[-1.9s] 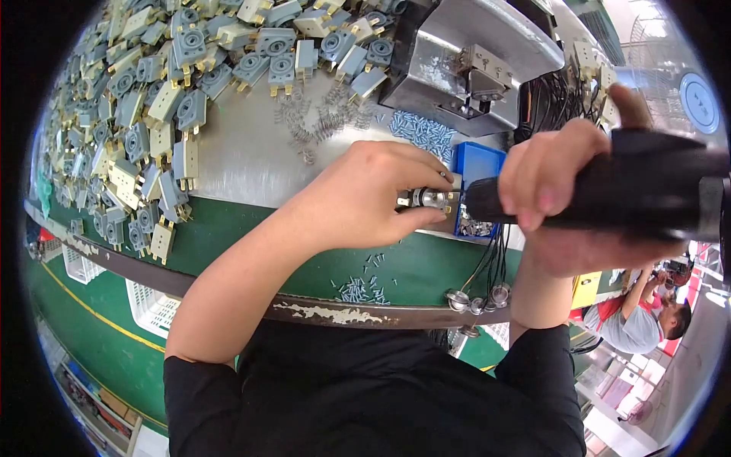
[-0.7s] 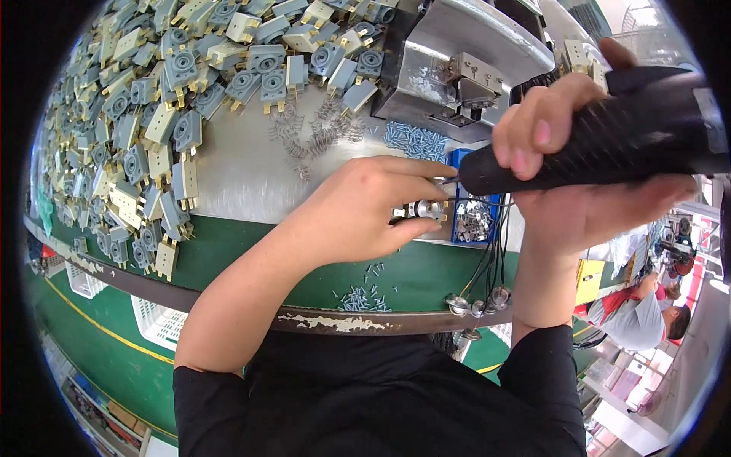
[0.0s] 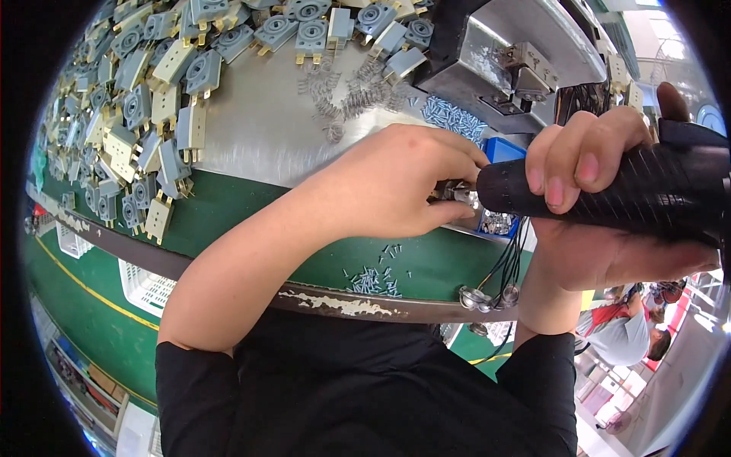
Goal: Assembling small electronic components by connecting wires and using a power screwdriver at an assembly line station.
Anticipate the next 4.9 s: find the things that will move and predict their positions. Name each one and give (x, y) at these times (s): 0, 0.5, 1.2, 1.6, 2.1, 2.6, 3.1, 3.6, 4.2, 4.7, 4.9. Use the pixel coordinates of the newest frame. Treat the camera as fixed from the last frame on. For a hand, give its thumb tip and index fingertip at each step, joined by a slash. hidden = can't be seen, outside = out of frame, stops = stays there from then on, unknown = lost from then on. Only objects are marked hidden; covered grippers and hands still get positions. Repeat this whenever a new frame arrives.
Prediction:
black power screwdriver: (617, 189) (607, 203) (601, 212) (647, 136) (628, 76) stops
wired thermostat switch assembly: (455, 193) (459, 191) (453, 192) (453, 192) (457, 216) (467, 184) (486, 199) (623, 186) stops
left hand: (460, 213)/(467, 186) (466, 214)/(463, 186) (463, 215)/(470, 186) (455, 208)/(477, 179) (454, 228)/(468, 208) (457, 202)/(465, 163) (452, 239)/(462, 168) (456, 245)/(455, 203) (460, 246)/(466, 216) (453, 216)/(461, 190) (457, 219)/(446, 192)

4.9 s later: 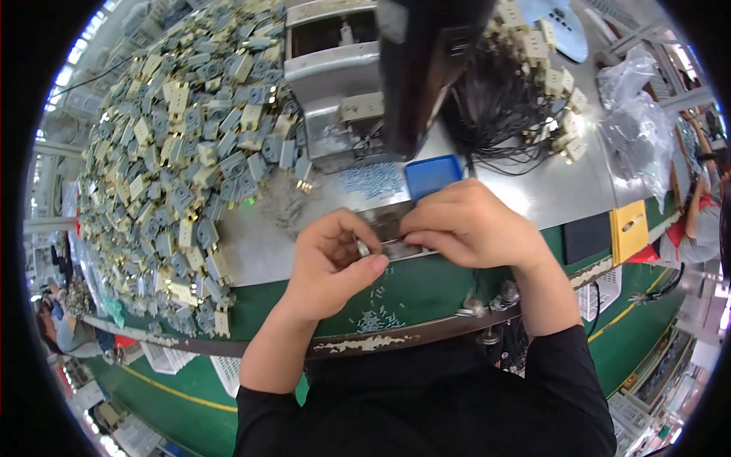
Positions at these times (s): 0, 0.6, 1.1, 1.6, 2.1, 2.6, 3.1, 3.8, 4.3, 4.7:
round metal capsule with black wire: (364, 248) (391, 240) (403, 253) (398, 271) (396, 254) (388, 228) (403, 235) (458, 226) (434, 221) (463, 196)
gray and cream switch housing: hidden hidden hidden hidden hidden hidden hidden hidden (229, 266) (280, 294)
left hand: (383, 257)/(369, 242) (394, 244)/(403, 218) (401, 260)/(418, 229) (414, 298)/(389, 261) (376, 248)/(392, 236) (380, 226)/(385, 205) (414, 243)/(414, 227) (376, 262)/(354, 235) (236, 271)/(218, 266) (286, 322)/(264, 280)
right hand: (416, 241)/(412, 230) (424, 245)/(417, 231) (430, 253)/(433, 239) (419, 257)/(429, 249) (415, 241)/(413, 232) (429, 238)/(407, 217) (443, 255)/(415, 225) (463, 234)/(438, 190) (453, 207)/(452, 197) (460, 186)/(461, 179)

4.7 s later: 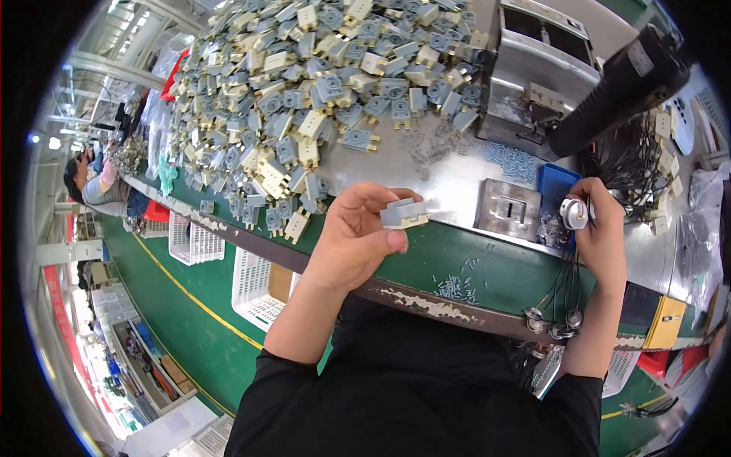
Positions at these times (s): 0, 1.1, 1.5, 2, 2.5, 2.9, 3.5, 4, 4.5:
round metal capsule with black wire: (574, 213) (586, 245) (581, 241) (588, 238) (580, 243) (553, 229) (523, 205) (511, 214) (512, 214)
gray and cream switch housing: (404, 214) (515, 214) (510, 211) (510, 211) (510, 211) (510, 211) (510, 211) (502, 215) (501, 214)
left hand: (394, 244)/(393, 195) (503, 225)/(506, 212) (507, 183)/(517, 171) (514, 180)/(517, 176) (499, 213)/(506, 196) (513, 227)/(519, 207) (519, 228)/(527, 182) (510, 234)/(511, 201) (508, 231)/(518, 207)
right hand: (575, 203)/(579, 197) (586, 211)/(585, 205) (581, 215)/(579, 203) (590, 217)/(589, 203) (596, 255)/(587, 244) (575, 242)/(574, 232) (548, 220)/(546, 205) (541, 213)/(538, 206) (540, 225)/(538, 217)

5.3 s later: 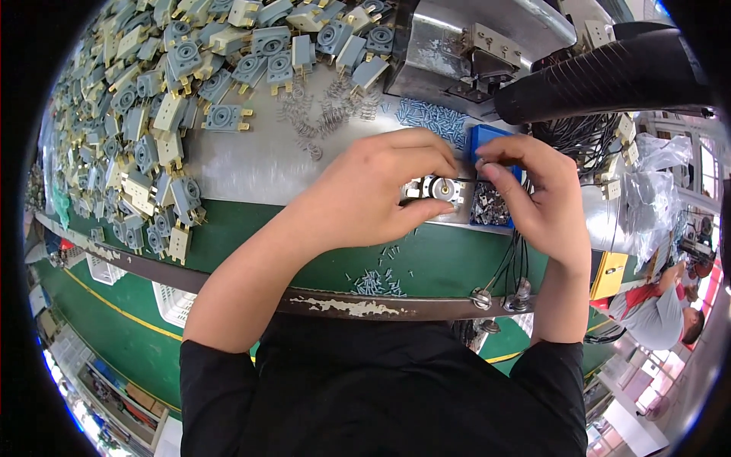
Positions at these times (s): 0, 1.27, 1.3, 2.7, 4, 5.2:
black power screwdriver: (600, 78) (600, 78) (600, 78) (626, 28) (621, 205) (642, 42)
right hand: (493, 171)/(482, 158) (666, 141)/(643, 84) (682, 130)/(638, 58) unknown

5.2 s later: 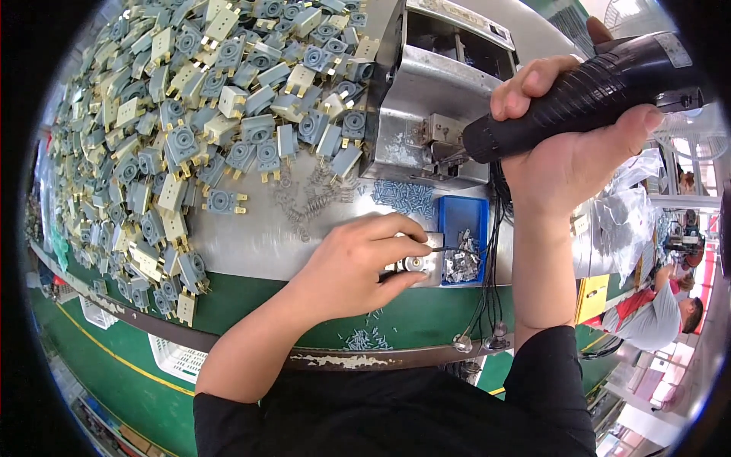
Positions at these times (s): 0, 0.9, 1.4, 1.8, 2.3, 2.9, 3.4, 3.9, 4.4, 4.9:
black power screwdriver: (588, 97) (587, 113) (530, 247) (519, 254) (511, 276) (539, 255) (578, 145) (529, 113) stops
gray and cream switch housing: (404, 265) (407, 265) (410, 259) (413, 259) (415, 257) (408, 260) (409, 265) (406, 270) (407, 266) (576, 224)
left hand: (415, 277)/(423, 254) (414, 278)/(422, 253) (419, 273)/(419, 248) (419, 275)/(420, 250) (422, 275)/(420, 247) (418, 276)/(419, 250) (424, 279)/(431, 255) (418, 284)/(423, 266) (423, 281)/(424, 257) (416, 303)/(424, 246)
right hand: (675, 144)/(579, 22) (663, 188)/(552, 34) (627, 344)/(547, 87) (611, 359)/(536, 97) (582, 373)/(521, 187) (599, 326)/(519, 102) (621, 221)/(540, 81) (533, 213)/(508, 184) (436, 282)/(440, 254) (567, 218)/(568, 205)

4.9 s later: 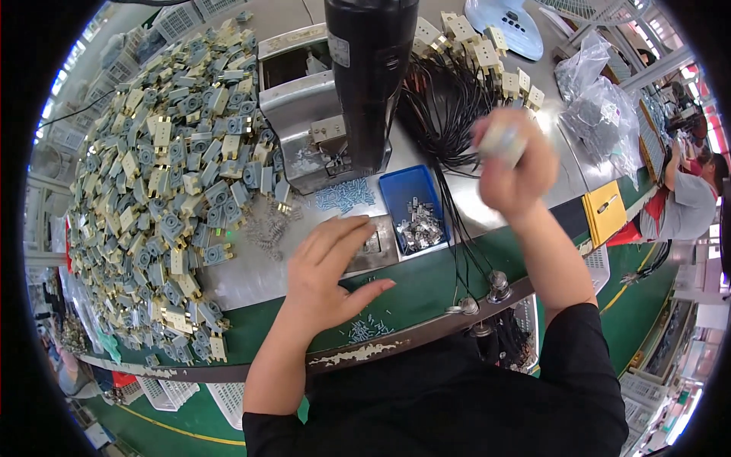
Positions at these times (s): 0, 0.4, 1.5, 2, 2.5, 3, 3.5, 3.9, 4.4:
gray and cream switch housing: (501, 143) (528, 81) (538, 142) stops
round metal capsule with black wire: hidden hidden (453, 303) (427, 299) (410, 266) (317, 236) (346, 239) (351, 246) (392, 268)
left hand: (388, 281)/(366, 228) (379, 267)/(374, 229) (457, 274)/(444, 244) (451, 268)/(444, 238) (426, 327)/(414, 231) (318, 246)/(329, 238) (347, 242)/(358, 221) (355, 256)/(368, 221) (395, 282)/(390, 260)
right hand: (474, 142)/(474, 130) (524, 74)/(538, 91) (460, 228)/(463, 231) (500, 215)/(486, 197) (424, 237)/(434, 222) (379, 237)/(368, 226) (386, 236)/(376, 223) (382, 257)/(389, 242) (389, 265)/(411, 244)

